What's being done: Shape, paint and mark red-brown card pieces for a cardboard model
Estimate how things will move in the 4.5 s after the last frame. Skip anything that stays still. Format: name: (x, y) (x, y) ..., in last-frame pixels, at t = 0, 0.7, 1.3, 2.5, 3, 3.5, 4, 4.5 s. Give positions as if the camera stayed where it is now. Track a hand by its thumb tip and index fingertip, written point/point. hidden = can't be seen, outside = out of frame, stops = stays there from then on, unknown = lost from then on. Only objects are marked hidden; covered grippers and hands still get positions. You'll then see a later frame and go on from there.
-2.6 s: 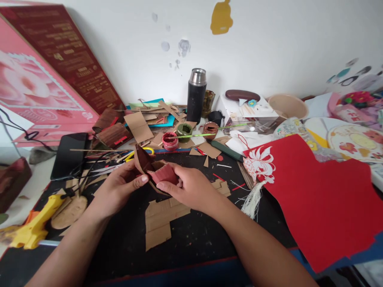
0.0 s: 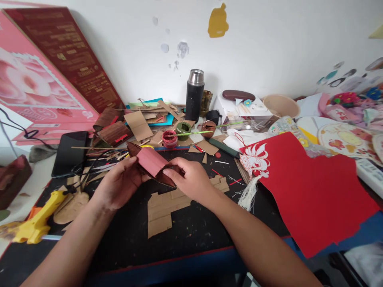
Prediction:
red-painted curved card piece: (152, 161) (162, 169) (164, 177) (165, 169) stops
dark brown cardboard boat hull: (153, 167) (152, 163) (149, 164) (155, 166) (167, 172) stops
left hand: (140, 157)/(148, 153) (151, 164)/(156, 155) (147, 176)/(152, 158) (156, 173)/(155, 171) (158, 170)/(157, 169) (161, 176)/(163, 169) (160, 173)/(163, 167) (160, 173)/(163, 168)
right hand: (164, 170)/(164, 167) (172, 174)/(173, 172) (168, 179)/(168, 173) (176, 172)/(176, 172) (177, 167)/(176, 166) stops

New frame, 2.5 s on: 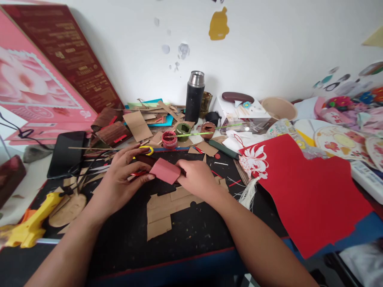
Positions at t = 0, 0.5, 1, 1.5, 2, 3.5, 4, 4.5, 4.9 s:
dark brown cardboard boat hull: (154, 167) (167, 173) (166, 173) (166, 173) (165, 174) hidden hidden hidden hidden
left hand: (157, 174)/(155, 172) (158, 171)/(157, 170) (161, 178)/(163, 170) (160, 175)/(163, 168) (160, 174)/(162, 169) (162, 164)/(161, 169) (167, 163)/(164, 164) (166, 165)/(164, 165) (168, 166)/(163, 162)
right hand: (176, 174)/(176, 173) (177, 168)/(176, 167) (178, 167)/(176, 167) stops

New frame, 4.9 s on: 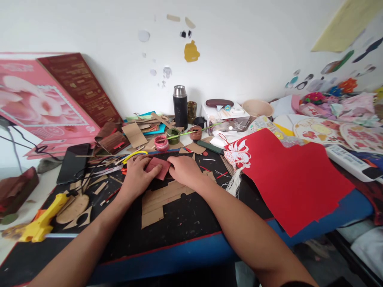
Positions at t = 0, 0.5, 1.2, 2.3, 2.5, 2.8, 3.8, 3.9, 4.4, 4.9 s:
left hand: (160, 164)/(157, 163) (159, 164)/(157, 165) (157, 162)/(156, 167) (154, 174)/(156, 169) (154, 173)/(156, 171) (152, 172)/(152, 171) (152, 159)/(155, 163) (152, 159)/(155, 164) (153, 159)/(155, 162) (155, 161)/(156, 168)

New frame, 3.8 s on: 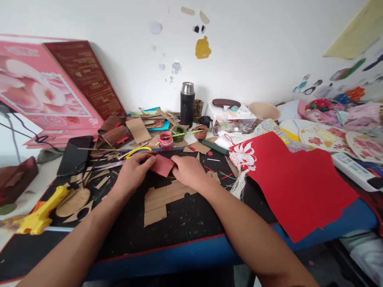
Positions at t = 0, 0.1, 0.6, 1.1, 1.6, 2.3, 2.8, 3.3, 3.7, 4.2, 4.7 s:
red-painted curved card piece: (162, 166) (162, 166) (163, 165) (164, 165) (163, 165) (162, 165) (162, 165) (162, 165) (160, 165) (161, 167) (155, 162)
left hand: (157, 156)/(159, 160) (157, 156)/(159, 161) (157, 156)/(159, 159) (161, 158)/(160, 165) (160, 161)/(160, 164) (159, 169)/(161, 154) (159, 167)/(160, 157) (159, 167)/(160, 152) (158, 173)/(156, 156) (145, 165)/(150, 150) (149, 162)/(150, 151)
right hand: (174, 165)/(173, 166) (174, 164)/(173, 166) (174, 165)/(173, 166) (173, 165)/(173, 166) (173, 165)/(173, 166) (172, 166)/(173, 166) (172, 166)/(173, 166) (173, 166)/(173, 165) (172, 164)/(170, 164) (172, 163)/(168, 159) (170, 158)/(166, 154)

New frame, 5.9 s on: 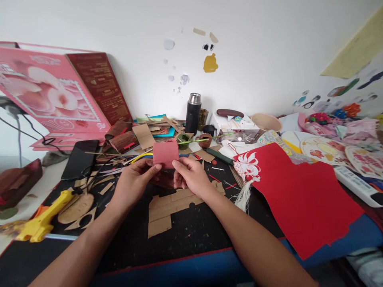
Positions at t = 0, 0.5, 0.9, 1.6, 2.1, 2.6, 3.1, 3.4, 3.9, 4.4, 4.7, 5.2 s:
red-painted curved card piece: (166, 155) (167, 156) (168, 154) (169, 157) (161, 157) (160, 163) (166, 171) (163, 177) stops
left hand: (166, 164)/(162, 168) (167, 166)/(161, 170) (167, 165)/(163, 166) (168, 165)/(163, 167) (163, 163)/(157, 166) (157, 159)/(152, 167) (162, 164)/(161, 159) (168, 169)/(165, 172) (171, 173)/(164, 171) (174, 171)/(167, 168) (172, 172)/(165, 168) (171, 173)/(166, 170)
right hand: (170, 160)/(172, 168) (170, 160)/(175, 172) (171, 160)/(174, 169) (172, 159)/(177, 171) (177, 154)/(180, 169) (176, 161)/(175, 154) (170, 165)/(181, 175) (167, 168)/(178, 176) (167, 170)/(176, 178) (167, 169)/(173, 178) (166, 170)/(173, 178) (166, 169)/(169, 176)

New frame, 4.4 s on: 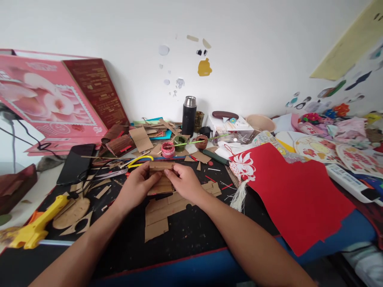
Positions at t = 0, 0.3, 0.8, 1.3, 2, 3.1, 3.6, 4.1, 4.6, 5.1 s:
red-painted curved card piece: (161, 177) (159, 177) (160, 178) (161, 173) (161, 178) (162, 180) (158, 182) (157, 185) (161, 179) (161, 178)
left hand: (170, 173)/(164, 170) (168, 174)/(162, 170) (167, 175)/(163, 172) (168, 171)/(161, 168) (168, 174)/(163, 168) (163, 171)/(161, 168) (163, 168)/(160, 170) (165, 172)/(161, 173) (167, 176)/(167, 172) (169, 175)/(168, 172)
right hand: (164, 171)/(170, 180) (163, 172)/(170, 179) (163, 171)/(165, 178) (166, 167)/(168, 174) (164, 171)/(166, 177) (166, 169)/(173, 177) (164, 169)/(170, 177) (163, 172)/(165, 177) (168, 166)/(170, 172) (164, 170)/(165, 174)

